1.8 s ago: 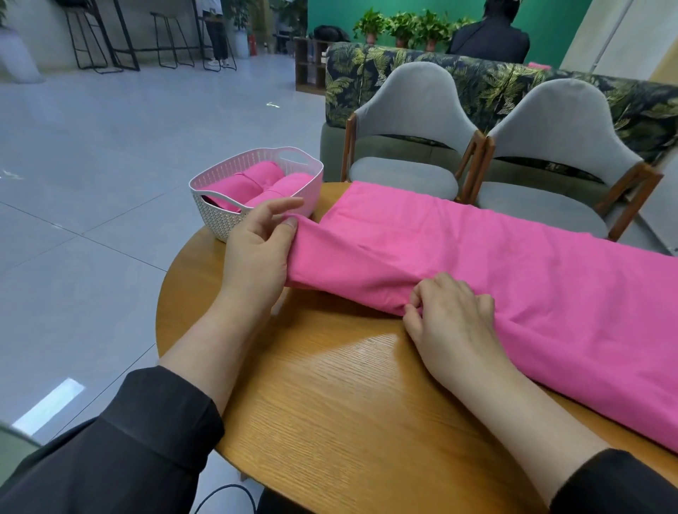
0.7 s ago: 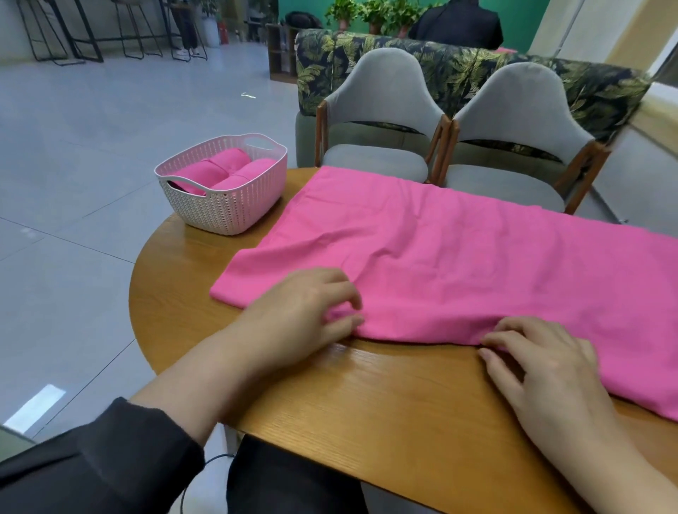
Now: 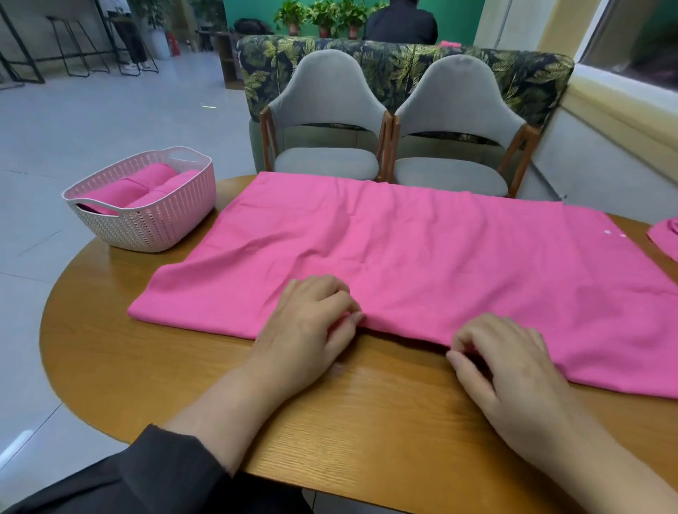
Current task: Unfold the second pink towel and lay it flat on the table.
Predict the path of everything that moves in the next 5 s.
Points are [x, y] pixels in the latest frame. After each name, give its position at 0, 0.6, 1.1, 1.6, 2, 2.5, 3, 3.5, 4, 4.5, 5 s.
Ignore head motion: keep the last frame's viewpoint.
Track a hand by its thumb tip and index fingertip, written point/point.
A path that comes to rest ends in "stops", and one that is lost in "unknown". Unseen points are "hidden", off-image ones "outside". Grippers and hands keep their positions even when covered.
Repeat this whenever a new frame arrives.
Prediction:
pink towel: [418, 254] [424, 264] [436, 268] [440, 272] [455, 272] [485, 276] [439, 250] [405, 245] [405, 246] [413, 247] [435, 265]
left hand: [360, 312]/[354, 311] [390, 358]/[384, 330] [433, 367]/[434, 340] [575, 407]/[547, 379] outside outside/[672, 364] [586, 260]/[576, 268] [481, 253]/[465, 235] [493, 269]/[471, 238] [504, 280]/[479, 247] [579, 310]/[528, 314]
right hand: [449, 358]/[455, 360] [467, 364]/[484, 372] [491, 375]/[495, 376] [648, 376]/[626, 375] outside outside [632, 240]/[628, 235] [561, 241]/[562, 248] [596, 257]/[606, 268] [633, 271]/[649, 284] outside

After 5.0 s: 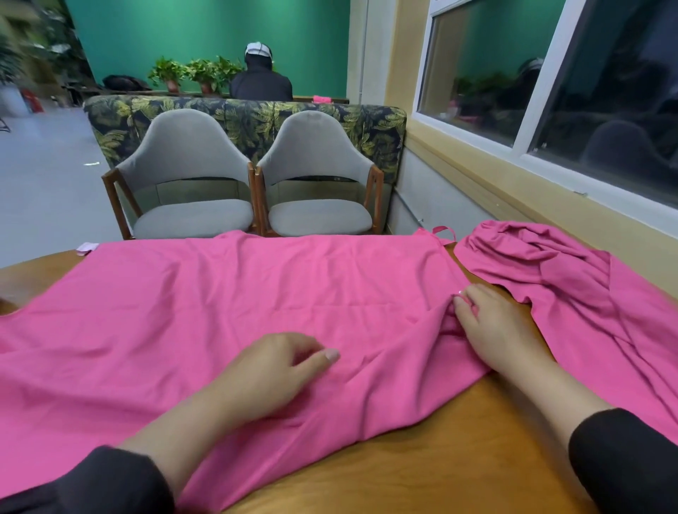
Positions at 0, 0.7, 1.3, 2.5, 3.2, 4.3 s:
pink towel: [233, 329] [248, 308] [268, 307] [296, 310] [309, 317] [268, 308]
left hand: [342, 353]/[330, 358] [286, 263]/[264, 275] [281, 271]/[266, 279] [309, 217]/[306, 227] [334, 246]/[319, 253] [58, 313]/[45, 309]
right hand: [459, 301]/[469, 317] [418, 223]/[421, 234] [396, 255]/[404, 267] [485, 212]/[479, 224] [452, 255]/[463, 259] [210, 283]/[211, 264]

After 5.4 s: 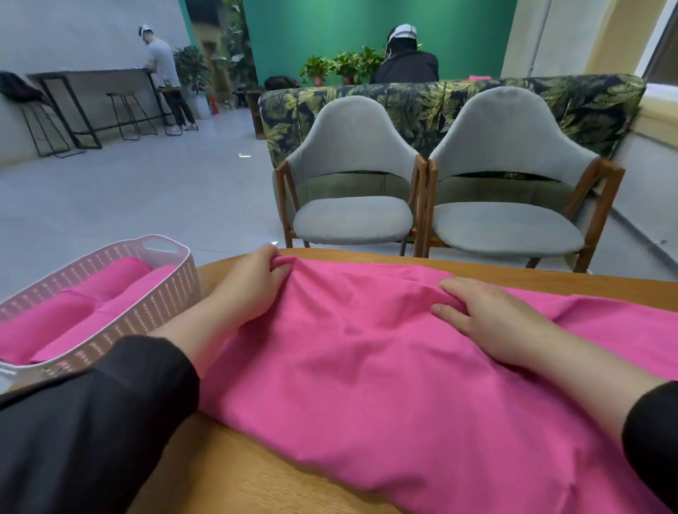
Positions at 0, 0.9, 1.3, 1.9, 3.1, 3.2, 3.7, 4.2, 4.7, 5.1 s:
pink towel: [498, 387] [495, 370] [489, 363] [485, 360] [479, 366] [471, 371] [447, 376] [447, 367] [477, 366] [493, 358]
left hand: [287, 260]/[279, 267] [298, 250]/[289, 255] [266, 253]/[257, 259] [270, 246]/[265, 243] [325, 293]/[320, 271] [313, 282]/[310, 264] [266, 248]/[275, 256] [337, 286]/[324, 265] [440, 316]/[421, 287] [579, 367]/[560, 324]
right hand: [430, 308]/[449, 313] [451, 288]/[462, 283] [442, 265]/[447, 270] [481, 276]/[492, 270] [478, 336]/[486, 312] [436, 308]/[438, 285] [338, 295]/[350, 267] [402, 286]/[413, 264] [532, 297]/[537, 273] [591, 359]/[579, 316]

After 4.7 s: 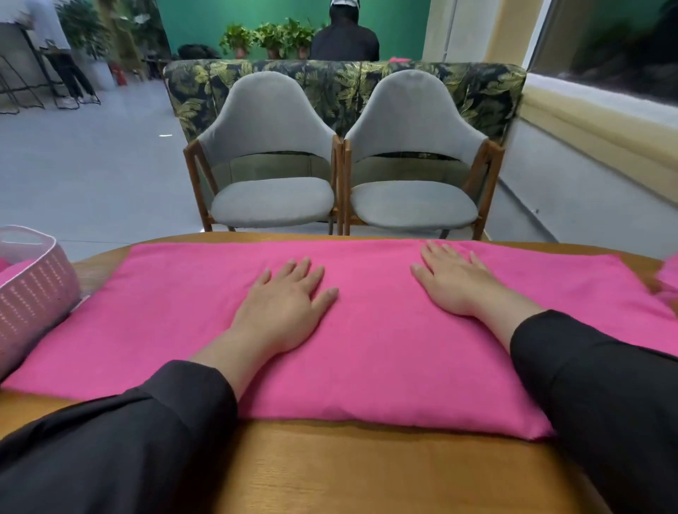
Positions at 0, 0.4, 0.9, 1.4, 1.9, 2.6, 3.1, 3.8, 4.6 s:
pink towel: [371, 329] [377, 318] [385, 325] [411, 335] [422, 293] [389, 286] [382, 286] [372, 270] [363, 271]
left hand: [332, 287]/[321, 262] [440, 317]/[431, 284] [515, 355]/[474, 311] [561, 433]/[560, 389] [516, 299]/[485, 315] [462, 248]/[449, 254] [409, 259]/[404, 248] [223, 224]/[208, 232] [202, 237]/[195, 238]
right hand: [413, 263]/[422, 242] [448, 310]/[446, 276] [636, 363]/[594, 329] outside outside [603, 263]/[620, 273] [505, 247]/[502, 241] [367, 244]/[378, 251] [366, 239]/[373, 237]

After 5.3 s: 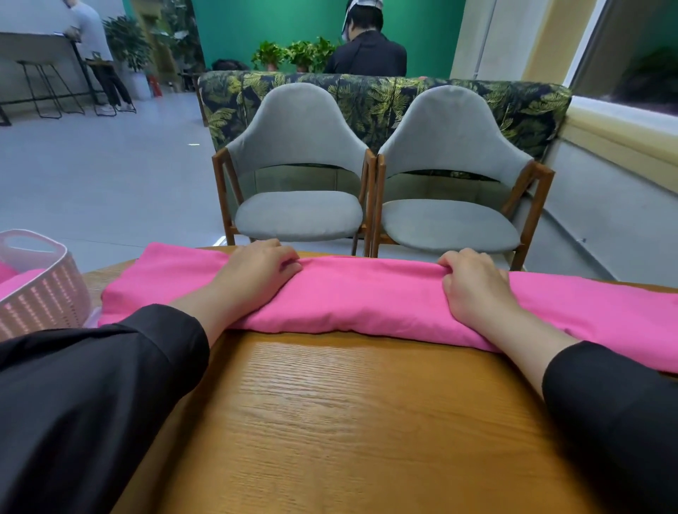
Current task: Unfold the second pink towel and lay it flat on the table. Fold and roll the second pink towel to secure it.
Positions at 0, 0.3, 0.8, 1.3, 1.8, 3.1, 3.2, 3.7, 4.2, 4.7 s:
pink towel: [408, 299] [403, 280] [411, 280] [357, 309] [396, 405] outside outside outside outside outside
left hand: [300, 262]/[297, 261] [309, 276]/[284, 279] [311, 284]/[286, 297] [318, 298]/[294, 317] [382, 373]/[391, 367] outside outside outside/[408, 501] outside outside
right hand: [453, 269]/[439, 264] [432, 245]/[412, 248] [446, 288]/[458, 275] [420, 249]/[422, 254] [445, 307]/[448, 279] outside outside outside outside outside

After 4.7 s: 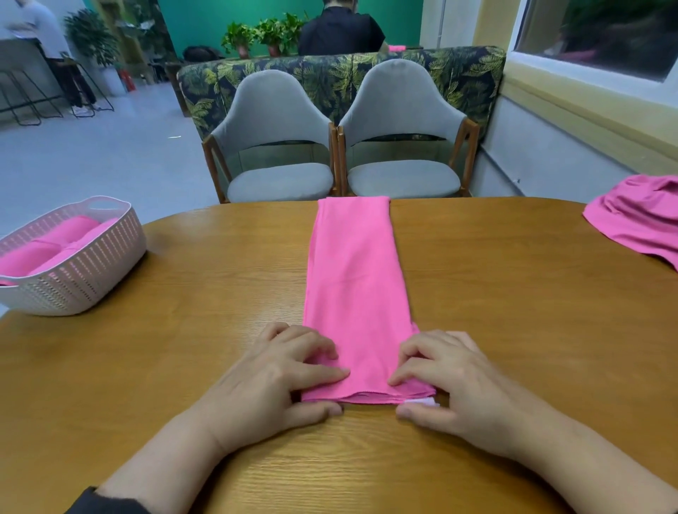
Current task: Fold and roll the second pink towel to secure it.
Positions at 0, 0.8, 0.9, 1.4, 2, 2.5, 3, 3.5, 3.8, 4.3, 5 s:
pink towel: [357, 291] [353, 284] [353, 281] [353, 280] [352, 279] [351, 278] [351, 277] [350, 272] [349, 267] stops
left hand: [343, 411]/[351, 375] [347, 396]/[339, 362] [336, 362]/[323, 363] [319, 357]/[336, 343] [325, 342]/[317, 355] [321, 334]/[318, 336] [314, 333]/[302, 348] [313, 329]/[323, 320] [323, 334]/[323, 313] [318, 311]/[313, 309] [324, 316]/[322, 307]
right hand: [395, 415]/[389, 384] [398, 364]/[390, 366] [394, 359]/[388, 358] [393, 346]/[389, 350] [390, 347]/[401, 359] [397, 337]/[397, 344] [396, 332]/[403, 350] [391, 327]/[383, 322] [384, 327]/[379, 317] [388, 308]/[395, 304] [391, 308]/[389, 310]

